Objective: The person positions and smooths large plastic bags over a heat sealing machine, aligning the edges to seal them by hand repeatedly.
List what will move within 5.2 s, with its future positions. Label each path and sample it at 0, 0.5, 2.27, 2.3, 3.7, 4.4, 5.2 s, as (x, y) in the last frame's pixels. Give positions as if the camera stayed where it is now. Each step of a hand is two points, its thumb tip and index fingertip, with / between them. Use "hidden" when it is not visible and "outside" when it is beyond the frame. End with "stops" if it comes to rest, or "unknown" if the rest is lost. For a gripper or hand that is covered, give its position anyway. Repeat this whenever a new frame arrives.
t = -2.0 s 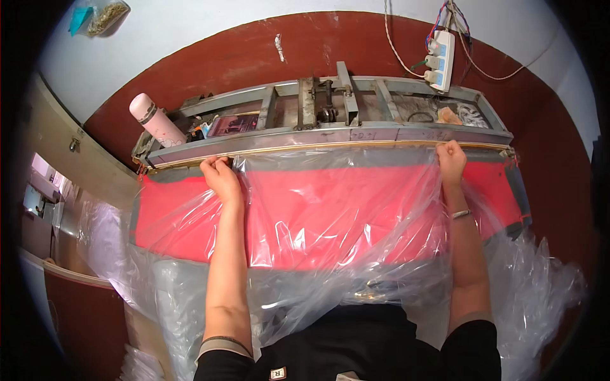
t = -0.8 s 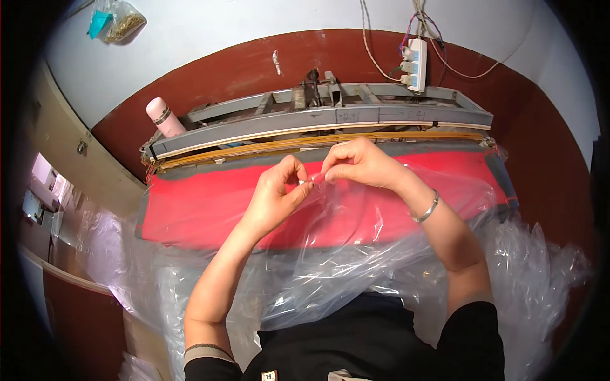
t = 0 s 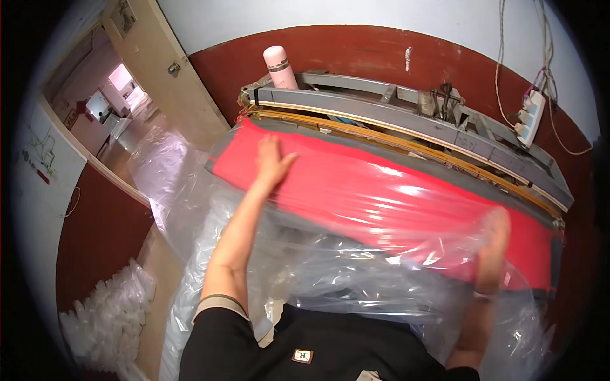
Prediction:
large clear plastic bag film: (357, 238) (377, 245) (392, 285) (394, 281) (389, 248) (424, 237) (419, 225)
left hand: (296, 156)/(277, 137) (274, 151)/(267, 143) (205, 226)/(217, 218) (187, 198)/(198, 192) (323, 166)/(323, 154) (284, 124)/(284, 128) (284, 118)/(283, 120)
right hand: (500, 221)/(499, 215) (561, 262)/(561, 263) (560, 251)/(560, 253) (560, 251)/(560, 253) (569, 267)/(565, 267) (554, 221)/(553, 224) (558, 220)/(561, 221)

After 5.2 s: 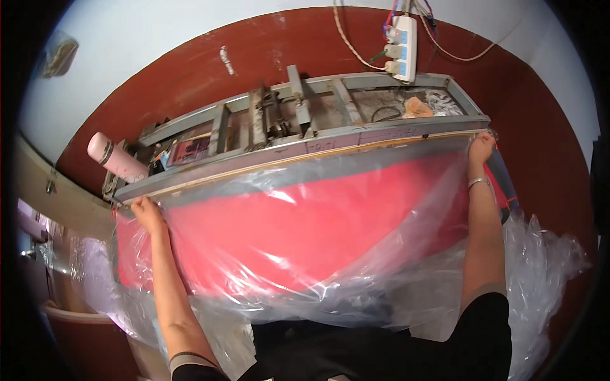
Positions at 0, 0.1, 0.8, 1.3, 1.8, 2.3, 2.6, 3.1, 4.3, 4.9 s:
large clear plastic bag film: (319, 238) (308, 240) (292, 277) (315, 266) (313, 256) (312, 230) (307, 238) (320, 245) (323, 310) (291, 277)
left hand: (143, 197)/(144, 199) (146, 199)/(146, 200) (210, 272)/(190, 252) (231, 249)/(213, 227) (180, 216)/(178, 219) (171, 186)/(171, 191) (161, 194)/(160, 194) (193, 209)/(189, 214) (280, 246)/(274, 236) (152, 249)/(147, 250)
right hand: (482, 131)/(485, 132) (475, 121)/(480, 119) (449, 194)/(455, 196) (490, 195)/(493, 199) (484, 165)/(483, 170) (453, 130)/(454, 134) (454, 133)/(457, 135) (499, 181)/(500, 186) (292, 242)/(282, 239) (491, 164)/(488, 168)

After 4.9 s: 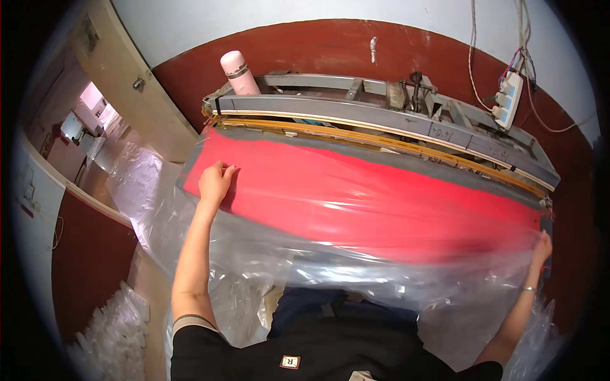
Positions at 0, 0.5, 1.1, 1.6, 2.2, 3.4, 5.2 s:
large clear plastic bag film: (357, 248) (450, 270) (459, 284) (386, 276) (369, 276) (364, 251) (374, 227)
left hand: (235, 171)/(228, 170) (400, 179)/(401, 175) (449, 323)/(453, 317) (155, 207)/(155, 206) (234, 255)/(239, 248) (314, 182)/(313, 161) (238, 133)/(236, 133)
right hand: (542, 230)/(539, 234) (553, 237)/(550, 242) (551, 235)/(548, 240) (550, 233)/(547, 236) (553, 234)/(550, 239) (559, 279)/(558, 277) (507, 162)/(512, 156)

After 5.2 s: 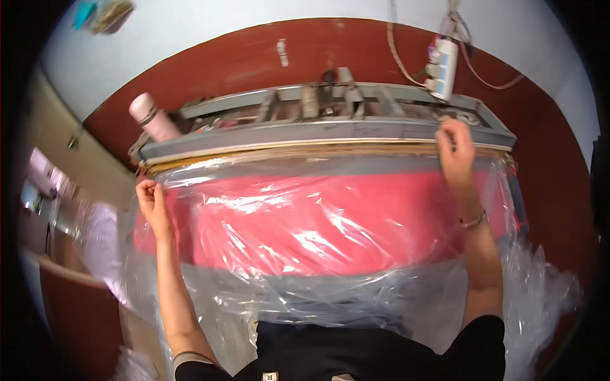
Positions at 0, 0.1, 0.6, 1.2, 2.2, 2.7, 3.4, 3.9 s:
large clear plastic bag film: (324, 238) (292, 250) (331, 266) (346, 258) (351, 229) (365, 241) (350, 283) (324, 290)
left hand: (164, 182)/(161, 182) (144, 196)/(141, 195) (260, 255)/(242, 225) (260, 195)/(252, 183) (203, 161)/(201, 163) (250, 185)/(243, 188) (288, 224)/(279, 219) (283, 227)/(277, 209)
right hand: (452, 138)/(457, 130) (386, 168)/(388, 156) (504, 224)/(508, 228) (521, 228)/(521, 232) (488, 155)/(490, 158) (527, 195)/(527, 199) (326, 225)/(317, 206) (284, 224)/(277, 222)

